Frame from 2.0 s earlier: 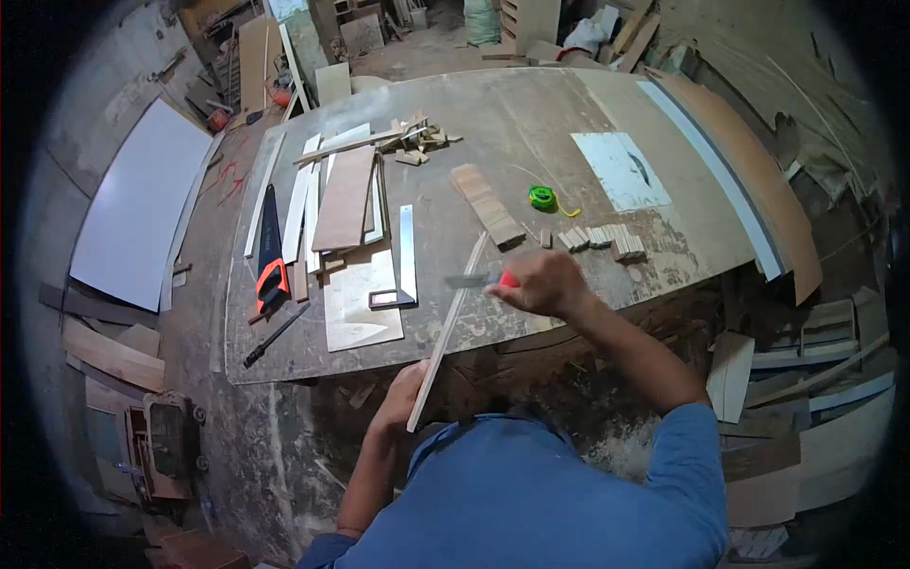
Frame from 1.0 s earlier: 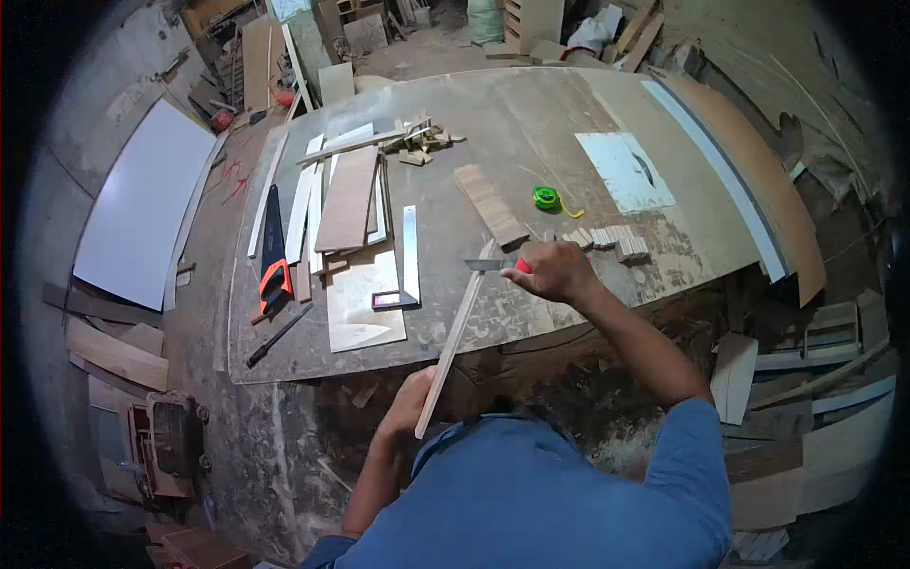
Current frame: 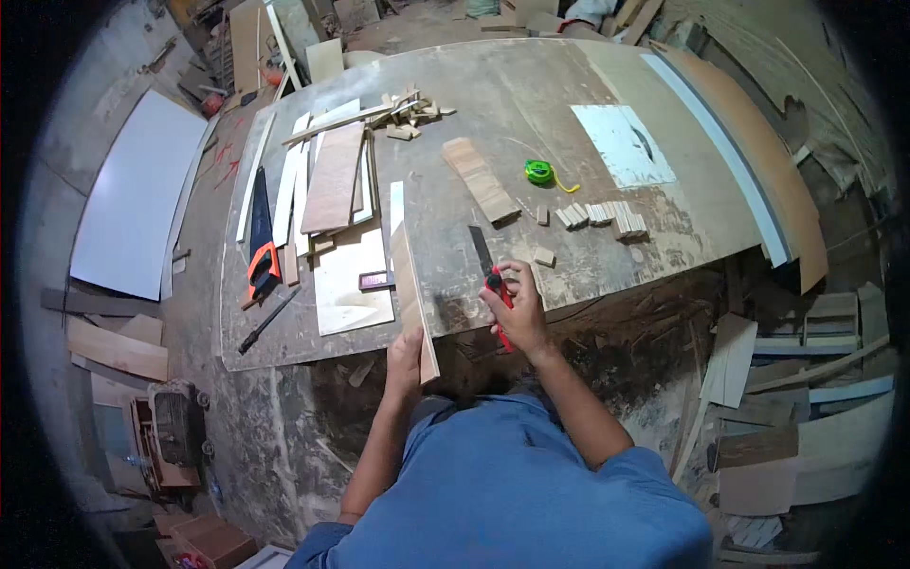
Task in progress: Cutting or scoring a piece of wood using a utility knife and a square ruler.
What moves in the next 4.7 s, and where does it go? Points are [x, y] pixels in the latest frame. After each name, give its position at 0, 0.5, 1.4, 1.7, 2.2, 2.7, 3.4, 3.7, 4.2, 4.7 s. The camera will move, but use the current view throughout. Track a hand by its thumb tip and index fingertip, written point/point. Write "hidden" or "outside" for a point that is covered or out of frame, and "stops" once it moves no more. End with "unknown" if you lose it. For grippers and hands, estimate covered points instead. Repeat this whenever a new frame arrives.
long thin plywood strip: [412, 302] [416, 313] [368, 306] [352, 303] [328, 304] [320, 298] [311, 294] [316, 295] stops
red utility knife: [496, 286] [528, 298] [464, 294] [453, 292] [432, 292] [415, 290] [419, 291] [423, 291] [424, 294] [420, 301]
left hand: [419, 328]/[434, 331] [419, 334]/[431, 336] [367, 324]/[381, 338] [349, 320]/[365, 333] [324, 323]/[342, 330] [313, 317]/[332, 326] [305, 309]/[317, 324] [308, 309]/[321, 323] [310, 309]/[326, 321] [309, 314]/[323, 329]
right hand: [487, 290]/[497, 272] [525, 294]/[525, 285] [462, 295]/[466, 279] [445, 290]/[451, 281] [422, 288]/[428, 284] [407, 290]/[417, 282] [416, 295]/[418, 281] [420, 296]/[419, 280] [419, 295]/[425, 283] [413, 298]/[421, 294]

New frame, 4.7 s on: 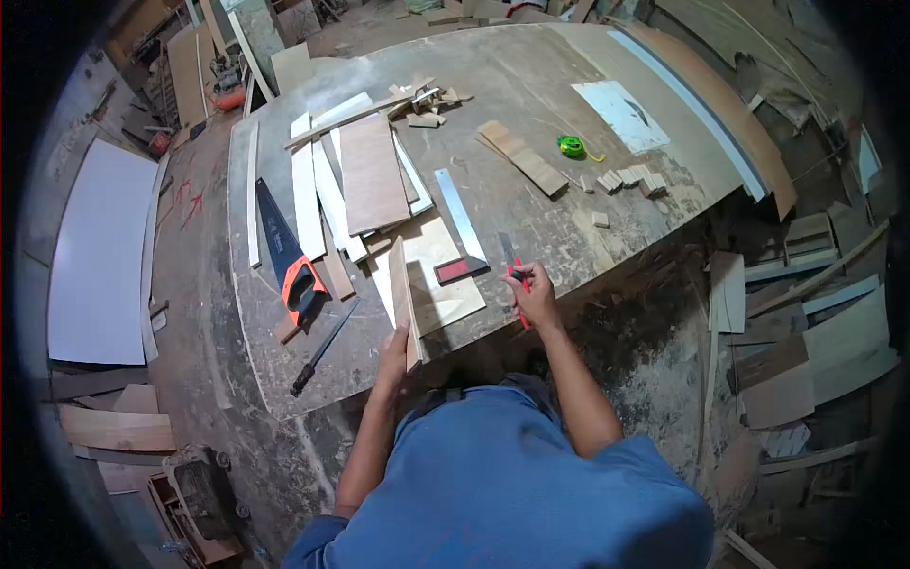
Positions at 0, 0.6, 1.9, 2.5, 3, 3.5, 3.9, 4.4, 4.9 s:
long thin plywood strip: [404, 303] [438, 293] [583, 263] [606, 259] [595, 264] [577, 271] [579, 272] [587, 278] [593, 280]
red utility knife: [516, 279] [529, 287] [621, 264] [630, 240] [622, 236] [633, 189] [623, 200] [633, 187] [653, 180]
left hand: [401, 319]/[417, 333] [427, 315]/[443, 334] [578, 320]/[599, 303] [611, 317]/[617, 287] [590, 324]/[601, 308] [569, 337]/[586, 314] [569, 334]/[584, 315] [584, 343]/[591, 314] [594, 343]/[603, 311]
right hand: [509, 277]/[515, 271] [524, 288]/[527, 279] [628, 269]/[624, 251] [637, 246]/[635, 233] [633, 240]/[628, 230] [641, 204]/[639, 185] [632, 207]/[629, 196] [641, 200]/[637, 184] [656, 188]/[654, 173]

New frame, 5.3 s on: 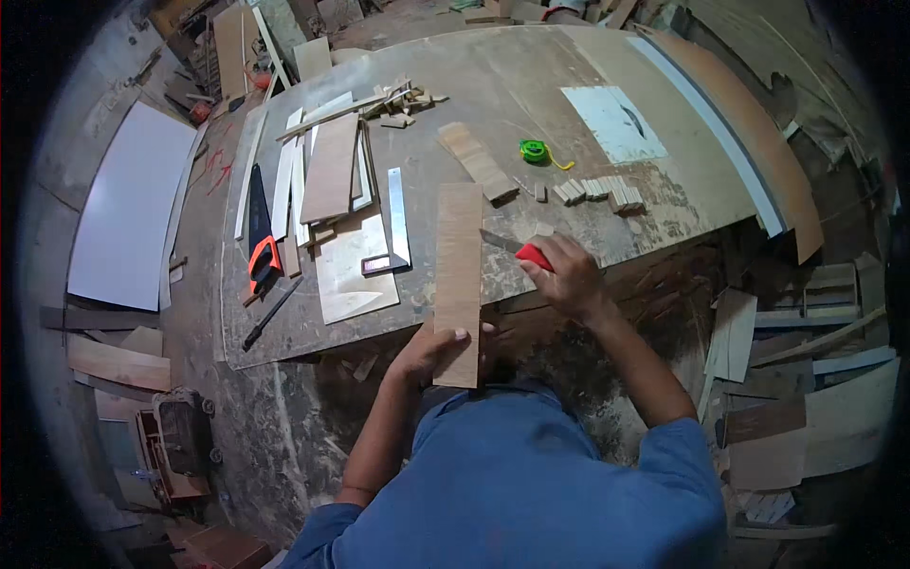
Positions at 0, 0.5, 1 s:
long thin plywood strip: [458, 283] [487, 279] [494, 264]
red utility knife: [528, 253] [533, 287] [533, 282]
left hand: [465, 329]/[479, 316] [495, 328]/[489, 292] [512, 321]/[496, 278]
right hand: [527, 266]/[534, 247] [510, 309]/[523, 292] [515, 300]/[516, 291]

